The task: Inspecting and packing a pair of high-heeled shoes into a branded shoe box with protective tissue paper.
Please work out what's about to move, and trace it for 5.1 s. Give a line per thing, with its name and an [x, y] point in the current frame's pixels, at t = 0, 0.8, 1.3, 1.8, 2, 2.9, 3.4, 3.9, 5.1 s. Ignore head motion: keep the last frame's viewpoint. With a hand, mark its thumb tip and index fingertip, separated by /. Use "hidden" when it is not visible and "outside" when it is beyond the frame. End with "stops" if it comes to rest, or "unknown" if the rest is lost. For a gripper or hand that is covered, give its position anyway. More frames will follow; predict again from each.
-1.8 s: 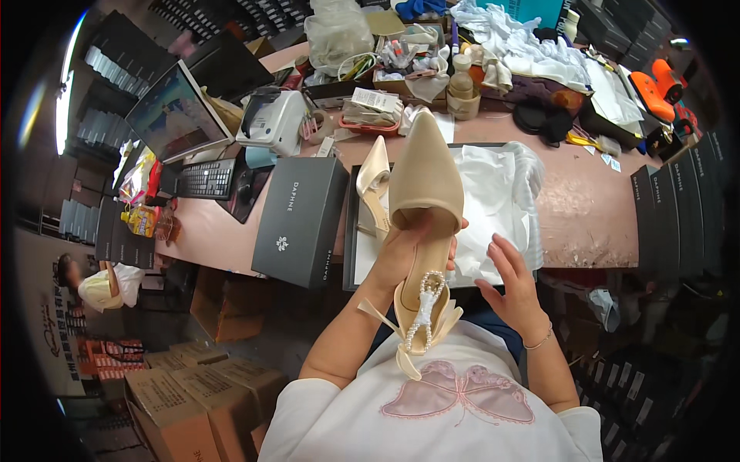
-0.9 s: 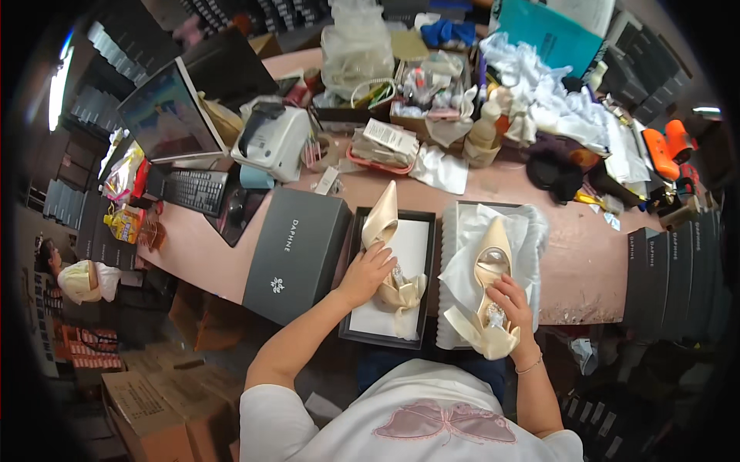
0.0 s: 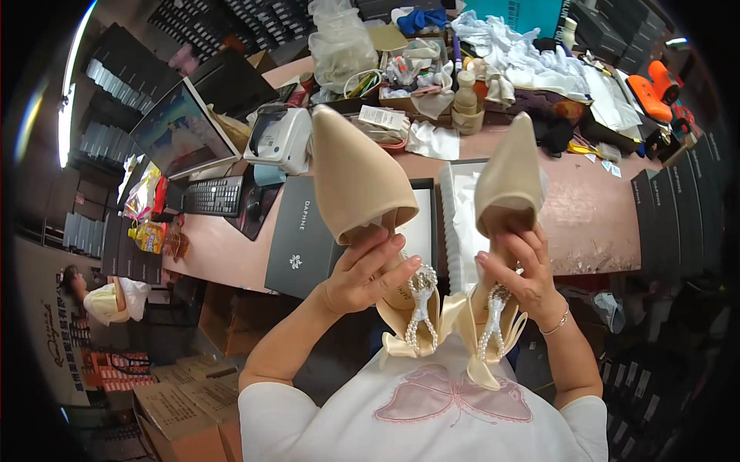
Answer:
cream satin high-heeled shoe: [504, 237] [476, 236] [473, 252] [505, 216] [448, 236] [512, 258] [592, 255] [546, 252] [539, 283]
cream satin high-heeled shoe: [384, 237] [424, 226] [425, 220] [399, 216] [493, 226] stops
white fabric dust bag: [466, 219] [466, 219] [466, 219] [466, 219] [466, 219] [466, 219] [496, 179] [479, 180] [499, 164]
left hand: [398, 264]/[418, 258] [431, 267]/[435, 269] [414, 227]/[435, 244] [400, 223]/[393, 218] [421, 270]/[416, 220] [475, 222]/[483, 206] [501, 129]/[506, 124] [470, 195]/[466, 179] [520, 265]/[546, 250]
right hand: [494, 271]/[480, 257] [483, 263]/[461, 259] [490, 225]/[458, 233] [494, 233]/[483, 219] [450, 267]/[441, 238] [547, 299]/[527, 273] [622, 319]/[594, 278] [597, 274]/[562, 254] [523, 257]/[521, 233]

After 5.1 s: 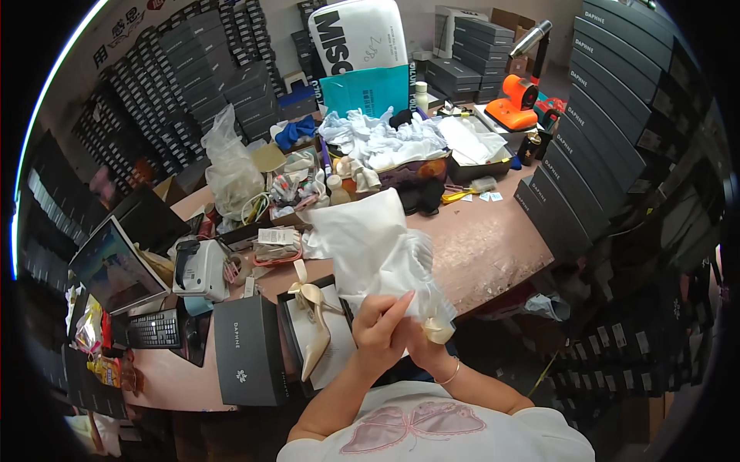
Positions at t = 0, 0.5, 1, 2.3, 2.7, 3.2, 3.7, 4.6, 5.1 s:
cream satin high-heeled shoe: [432, 326] [432, 286] [453, 262] hidden hidden [447, 259] stops
cream satin high-heeled shoe: [317, 327] [317, 327] [301, 309] [520, 263] [518, 273] [421, 329] [374, 308] [364, 300] [359, 296]
white fabric dust bag: [368, 248] [423, 278] [461, 236] stops
white fabric dust bag: hidden [385, 306] [385, 306] [392, 307] [366, 212] [333, 279] [316, 285] [410, 279] [346, 295]
left hand: [401, 320]/[410, 302] [470, 370]/[478, 362] [315, 327]/[307, 327] [382, 277]/[385, 265] [343, 197]/[342, 178] [343, 306]/[340, 307] [330, 299]/[328, 293] [415, 343]/[418, 338] [332, 368]/[331, 340]
right hand: [409, 313]/[402, 295] [442, 306]/[440, 287] [438, 293]/[434, 281] [537, 330]/[520, 313] [544, 330]/[522, 315] [480, 346]/[447, 345] [460, 295]/[426, 297] [400, 325]/[401, 306] [352, 353]/[345, 330]

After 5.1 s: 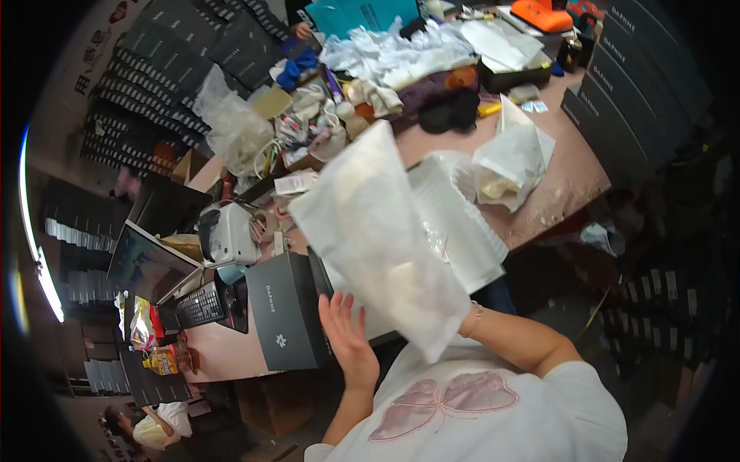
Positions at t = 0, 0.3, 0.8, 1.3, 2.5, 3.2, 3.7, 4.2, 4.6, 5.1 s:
cream satin high-heeled shoe: [499, 186] [499, 186] [499, 186] [499, 186] [526, 167] [409, 292] [400, 221] [407, 218] hidden hidden
cream satin high-heeled shoe: [387, 254] [287, 266] [417, 261] hidden hidden hidden hidden hidden hidden hidden
white fabric dust bag: [512, 158] [512, 158] [512, 158] [512, 158] [525, 146] [424, 291] [411, 229] [425, 245] [417, 241] [406, 229]
white fabric dust bag: [379, 240] [267, 260] [418, 263] [435, 259] hidden hidden hidden hidden hidden hidden
white ribbed foam sheet: [460, 214] [460, 214] [460, 214] [445, 207] [442, 225] [447, 209] [447, 209] [449, 209] [427, 216] [390, 229]
left hand: [366, 334]/[365, 297] [339, 314]/[314, 300] [400, 310]/[392, 295] [418, 303]/[437, 320] [460, 254]/[447, 248] [379, 291]/[361, 253] [416, 231]/[405, 223] [439, 220]/[407, 212] [435, 236]/[404, 213] [378, 276]/[362, 261]
right hand: [391, 307]/[382, 280] [403, 333]/[392, 288] [445, 274]/[437, 260] [427, 225]/[426, 205] [534, 123]/[535, 124] [479, 322]/[460, 273] [437, 260]/[427, 229] [477, 241]/[477, 251] [470, 282]/[472, 275] [421, 247]/[417, 205]

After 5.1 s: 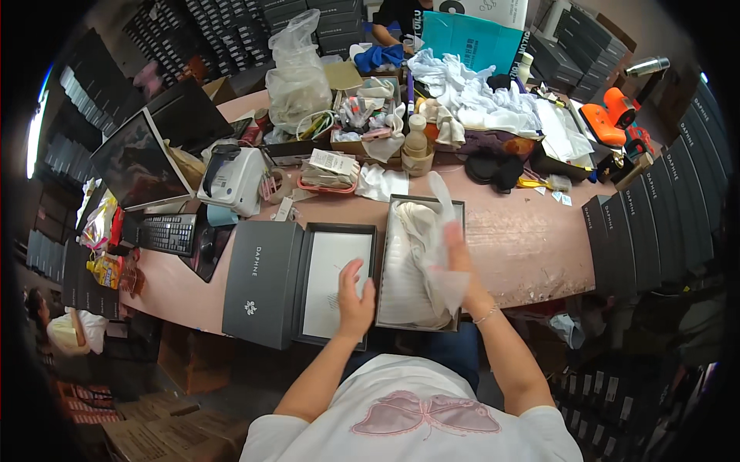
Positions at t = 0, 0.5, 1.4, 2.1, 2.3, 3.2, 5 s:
dark gray DAPHNE box lid: [336, 284] [354, 263] [423, 256] hidden hidden hidden hidden
white ribbed foam sheet: [443, 252] [417, 265] hidden hidden hidden hidden hidden
dark gray DAPHNE box lid: [258, 283] [258, 283] hidden hidden hidden [262, 279] [329, 278]
dark gray shoe box base: [293, 285] [293, 285] hidden hidden hidden [292, 295] [452, 278]
left hand: [377, 285]/[368, 265] [357, 312]/[356, 301] [381, 281]/[401, 276] unknown
right hand: [427, 275]/[440, 237] [416, 291]/[428, 249] [456, 264]/[463, 242] unknown

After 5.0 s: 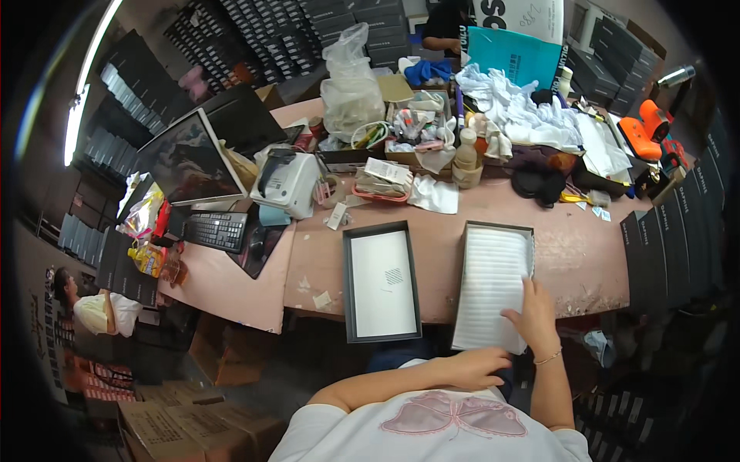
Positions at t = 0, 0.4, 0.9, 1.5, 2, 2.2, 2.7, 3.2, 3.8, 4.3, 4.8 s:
dark gray shoe box base: [495, 286] [495, 286] [495, 286] [495, 286] [495, 286] [495, 286] [493, 285] [472, 272] [477, 268] stops
white ribbed foam sheet: [494, 286] [447, 275] [447, 275] [455, 280] [471, 281] [485, 288] [494, 289] [477, 276] [503, 257] stops
shoe in white dust bag: hidden [492, 270] [492, 299] [570, 265] stops
cream satin high-heeled shoe: hidden hidden hidden hidden hidden hidden hidden hidden [464, 300] [478, 248] [518, 231]
white fabric dust bag: hidden hidden hidden [536, 263] [536, 263] [536, 263] [536, 263] [536, 263] [456, 271] [498, 265] [567, 251]
left hand: [507, 382]/[515, 363] [499, 345]/[510, 319] [442, 303]/[439, 278] [469, 314]/[467, 303] [478, 324]/[478, 310] [460, 310]/[454, 292] [450, 285]/[445, 280] [439, 281]/[430, 265] [450, 271]/[470, 268] [426, 257]/[426, 250] [454, 199]/[464, 195]
right hand: [511, 309]/[521, 288] [438, 343]/[439, 315] [495, 310]/[485, 305] [500, 287]/[509, 267] [545, 292]/[543, 276] [563, 301]/[561, 293] [511, 302]/[529, 278] [494, 272]/[509, 244] [487, 263]/[489, 255] [487, 303]/[480, 284] [523, 293]/[522, 263]

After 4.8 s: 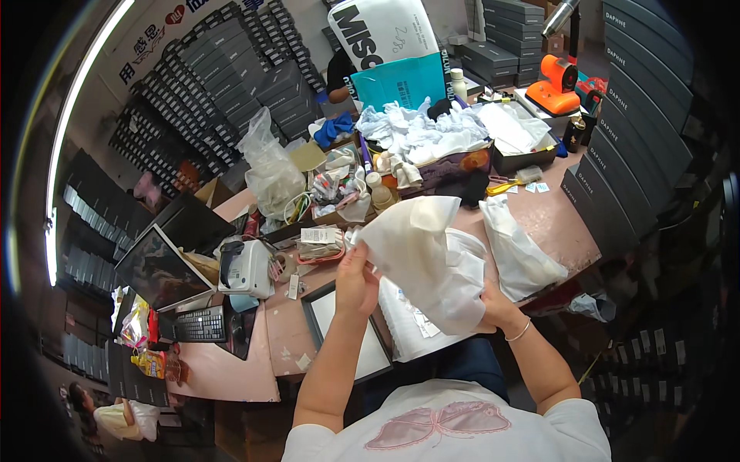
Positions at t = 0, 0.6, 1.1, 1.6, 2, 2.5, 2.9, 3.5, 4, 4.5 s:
cream satin high-heeled shoe: [430, 248] [450, 208] [401, 337] [378, 344] [388, 344] [383, 340] [387, 349] [392, 387] [404, 385] [419, 363]
white fabric dust bag: [425, 260] [422, 291] [422, 301] stops
white shoe toe insert: hidden hidden [404, 323] [372, 324] [382, 327] [415, 278] [424, 276] stops
left hand: [359, 244]/[369, 237] [433, 314]/[431, 307] [381, 322]/[410, 326] [354, 333]/[385, 327] [358, 338]/[387, 328] [354, 336]/[385, 329] [348, 343]/[374, 331] [352, 342]/[355, 333] [360, 335]/[367, 329] [362, 329]/[378, 329]
right hand: [454, 301]/[448, 274] [482, 244]/[481, 221] [406, 320]/[396, 297] [408, 319]/[402, 300] [403, 324]/[396, 313] [417, 309]/[415, 292] [359, 351]/[359, 339] [355, 384]/[352, 357] [419, 348]/[406, 339] [384, 357]/[374, 336]

